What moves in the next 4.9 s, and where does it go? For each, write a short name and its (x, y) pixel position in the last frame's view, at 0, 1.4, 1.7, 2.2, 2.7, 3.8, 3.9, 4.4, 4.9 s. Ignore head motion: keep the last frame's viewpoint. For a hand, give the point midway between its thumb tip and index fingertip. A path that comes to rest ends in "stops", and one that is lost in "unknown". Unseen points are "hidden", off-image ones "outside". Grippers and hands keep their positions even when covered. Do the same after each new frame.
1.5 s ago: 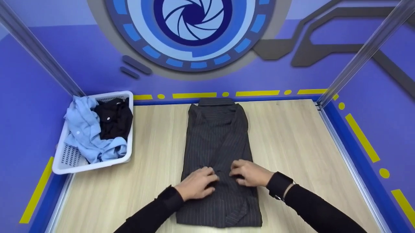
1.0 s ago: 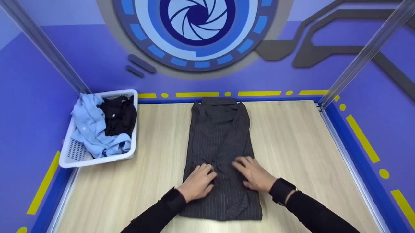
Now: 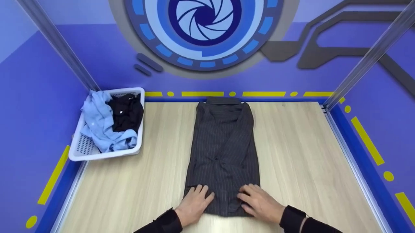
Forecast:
left hand: (211, 204) (210, 199) (204, 167) (196, 152) (194, 150) (206, 183) (206, 183) (206, 192) (205, 193)
right hand: (241, 203) (254, 206) (255, 172) (253, 152) (254, 153) (251, 179) (251, 179) (256, 189) (254, 185)

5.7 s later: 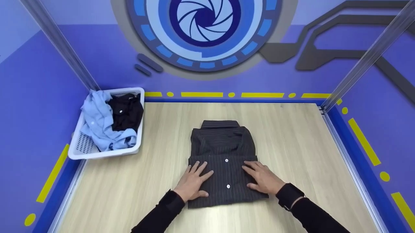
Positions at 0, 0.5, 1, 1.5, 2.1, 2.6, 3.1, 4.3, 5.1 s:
dark pinstriped button-up shirt: (224, 165) (224, 170) (224, 170) (226, 174) (227, 160) (224, 156) stops
left hand: (213, 186) (203, 209) (202, 203) (196, 198) (199, 144) (194, 145) (195, 149) (208, 172) (199, 169)
right hand: (247, 178) (253, 204) (256, 199) (267, 198) (261, 148) (255, 141) (256, 153) (248, 170) (251, 173)

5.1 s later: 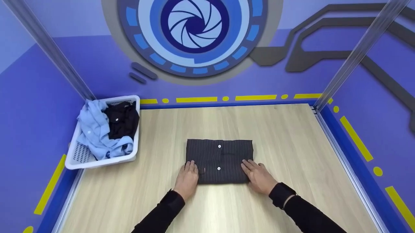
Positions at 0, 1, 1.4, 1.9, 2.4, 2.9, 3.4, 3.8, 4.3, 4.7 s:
dark pinstriped button-up shirt: (220, 161) (220, 165) (217, 170) (219, 178) (223, 178) (222, 177) stops
left hand: (197, 173) (196, 179) (203, 197) (215, 201) (222, 167) (218, 168) (211, 175) (213, 171) (212, 165) (211, 172)
right hand: (248, 175) (252, 175) (254, 171) (251, 165) (227, 195) (231, 199) (243, 185) (244, 182) (243, 187) (246, 184)

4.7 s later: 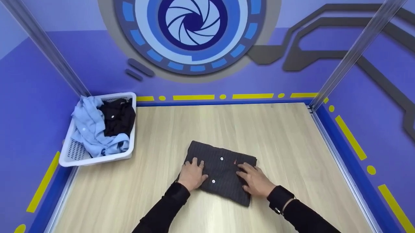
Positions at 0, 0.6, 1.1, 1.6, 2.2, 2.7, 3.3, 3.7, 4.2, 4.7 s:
dark pinstriped button-up shirt: (218, 173) (219, 175) (219, 175) (219, 174) (219, 175) (219, 176) (217, 144) (222, 146) (219, 168) (219, 170)
left hand: (208, 170) (209, 187) (205, 167) (208, 167) (199, 161) (197, 163) (193, 140) (194, 149) (197, 185) (202, 183)
right hand: (242, 181) (245, 179) (244, 173) (238, 166) (242, 161) (244, 164) (247, 139) (252, 150) (252, 185) (246, 185)

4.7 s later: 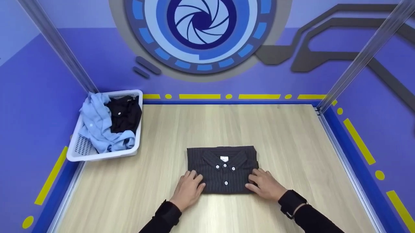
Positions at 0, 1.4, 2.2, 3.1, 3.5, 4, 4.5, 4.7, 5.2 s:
dark pinstriped button-up shirt: (224, 170) (223, 171) (224, 171) (249, 170) (256, 167) (276, 156) (290, 143) (295, 138) (298, 128)
left hand: (206, 182) (195, 171) (198, 175) (222, 176) (222, 180) (219, 179) (219, 181) (218, 180) (209, 173)
right hand: (250, 186) (253, 172) (252, 178) (242, 186) (249, 181) (269, 169) (287, 154) (293, 149) (297, 141)

